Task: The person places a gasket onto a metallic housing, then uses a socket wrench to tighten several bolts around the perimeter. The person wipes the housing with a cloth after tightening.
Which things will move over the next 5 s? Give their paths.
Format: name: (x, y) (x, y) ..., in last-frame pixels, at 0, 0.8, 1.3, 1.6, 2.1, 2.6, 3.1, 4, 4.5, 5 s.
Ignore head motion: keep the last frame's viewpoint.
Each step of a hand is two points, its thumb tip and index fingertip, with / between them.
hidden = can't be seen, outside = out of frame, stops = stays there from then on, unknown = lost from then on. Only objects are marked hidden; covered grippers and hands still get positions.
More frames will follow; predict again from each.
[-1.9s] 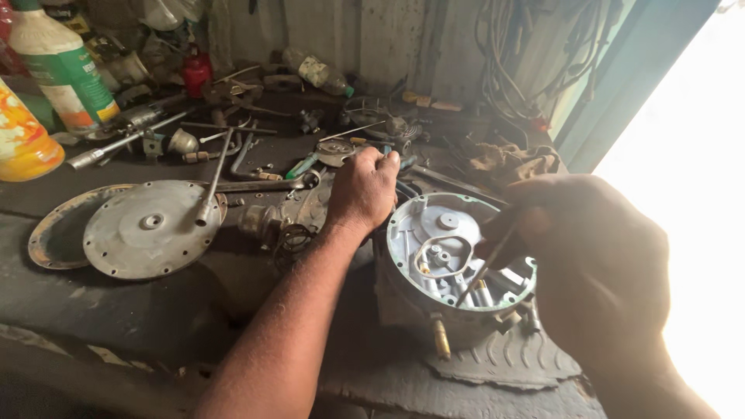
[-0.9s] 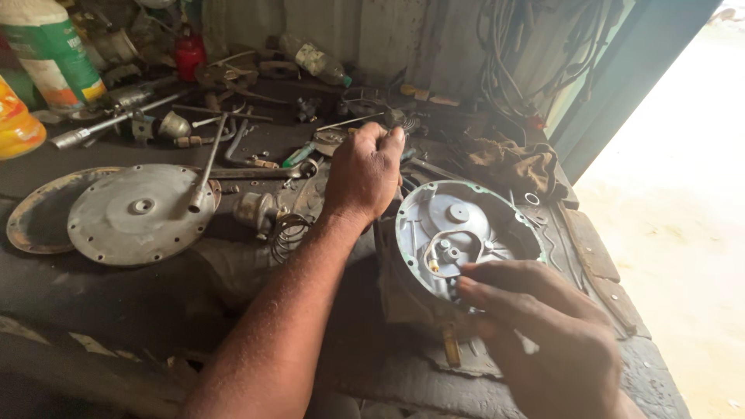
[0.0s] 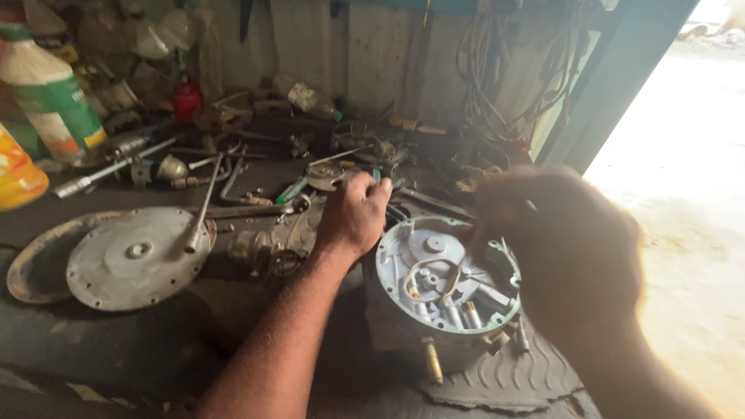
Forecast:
thin metal rod: hidden (465, 190) (468, 182) (461, 176) (443, 185) (440, 189) stops
left hand: (387, 176)/(378, 192) (419, 197)/(415, 192) (451, 189)/(443, 184) (432, 175)/(429, 172) (422, 174)/(418, 169) (411, 176)/(419, 172) (408, 175)/(413, 177) (414, 168)/(407, 189) (416, 175)/(416, 182) (417, 174)/(418, 181)
right hand: (482, 233)/(485, 217) (506, 177)/(499, 166) (505, 178)/(498, 171) (498, 180)/(489, 173) (469, 202)/(462, 197) (467, 203)/(463, 201) (471, 206)/(470, 200) (470, 201)/(475, 199) (458, 210)/(469, 200) (461, 199)/(468, 206)

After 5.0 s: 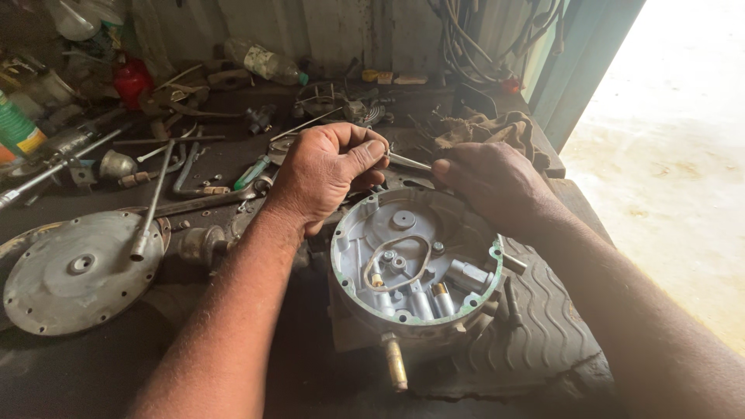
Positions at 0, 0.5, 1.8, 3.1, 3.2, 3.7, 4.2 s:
thin metal rod: (410, 162) (413, 153) (418, 151) (413, 153) (421, 151) (419, 144) (422, 144)
left hand: (381, 143)/(384, 150) (379, 129)/(379, 164) (388, 133)/(380, 169) (371, 136)/(372, 159) (376, 136)/(375, 161) (376, 135)/(375, 150) (376, 127)/(372, 161)
right hand: (438, 167)/(450, 173) (441, 167)/(450, 153) (446, 164)/(450, 150) (456, 156)/(460, 132) (459, 145)/(466, 122) (466, 141)/(460, 141) (470, 137)/(465, 143)

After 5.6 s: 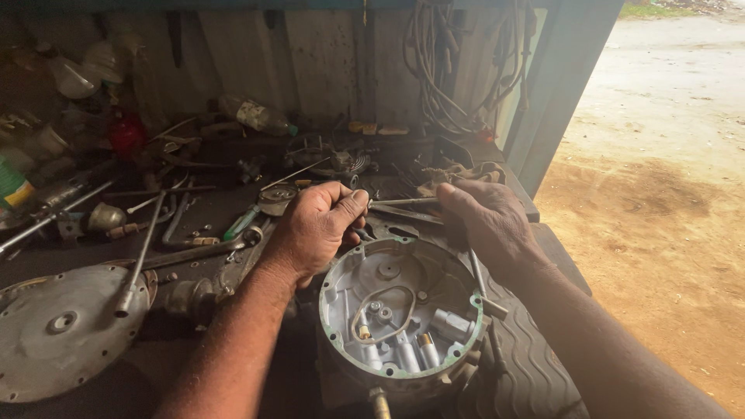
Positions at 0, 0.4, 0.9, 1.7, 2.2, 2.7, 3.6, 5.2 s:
thin metal rod: (404, 201) (402, 201) (378, 196) (325, 209) (344, 224) (354, 225) (354, 229) hidden
long T-handle socket wrench: (421, 216) (421, 216) (421, 216) (414, 217) (465, 120) (432, 149) (432, 166) (436, 231)
left hand: (365, 193)/(365, 215) (364, 193)/(364, 213) (344, 184)/(342, 200) (311, 166)/(304, 181) (337, 186)/(324, 181) (338, 191)/(326, 183) (340, 192)/(330, 183) outside
right hand: (447, 189)/(446, 219) (435, 206)/(432, 204) (480, 177)/(476, 188) (445, 257)/(415, 240) (471, 166)/(456, 155) (441, 190)/(422, 177) (438, 189)/(417, 187) (466, 193)/(450, 192)

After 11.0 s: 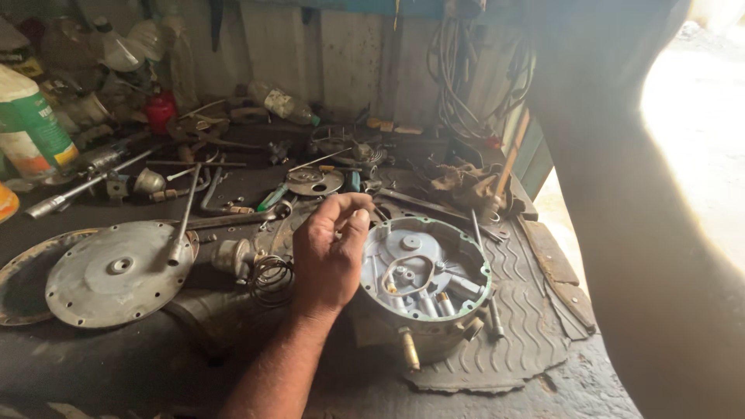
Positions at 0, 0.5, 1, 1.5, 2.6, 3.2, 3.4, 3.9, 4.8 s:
round aluminium housing: (424, 283) (424, 283) (405, 266) (455, 247) (434, 257) (405, 254) (411, 255) (383, 268) (341, 254)
long T-handle socket wrench: hidden (435, 205) (491, 231) stops
brown cloth rag: (468, 184) (468, 184) (468, 184) (468, 184) (468, 184) (468, 184) (468, 184) (467, 186) (495, 157)
left hand: (365, 213)/(370, 204) (369, 217)/(364, 218) (344, 207)/(350, 217) (405, 169)/(404, 112) (419, 137)/(421, 138) (369, 143)/(405, 164) (379, 148)/(405, 168) (333, 158)/(368, 164) (324, 201)/(357, 210)

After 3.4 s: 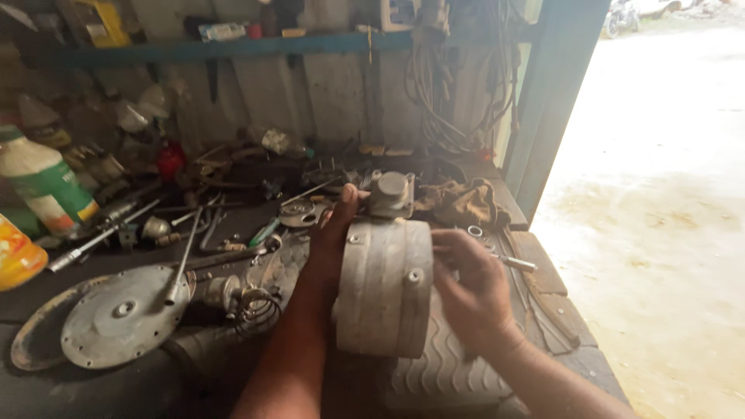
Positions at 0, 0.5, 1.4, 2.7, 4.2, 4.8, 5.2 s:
round aluminium housing: (384, 285) (367, 297) (329, 287) (309, 295) (389, 274) (384, 265) (389, 264)
brown cloth rag: (461, 203) (452, 207) (470, 179) (314, 296) (388, 337) (349, 299) (371, 306)
left hand: (346, 186)/(380, 200) (314, 196)/(351, 197) (310, 236)/(346, 241) (306, 226)/(347, 230) (326, 191)/(354, 206) (348, 208)/(359, 207) (344, 207)/(361, 208)
right hand: (428, 256)/(420, 240) (464, 208)/(478, 181) (516, 151)/(518, 143) (324, 373)/(306, 308) (395, 392)/(365, 356) (369, 317)/(359, 277) (367, 317)/(384, 259)

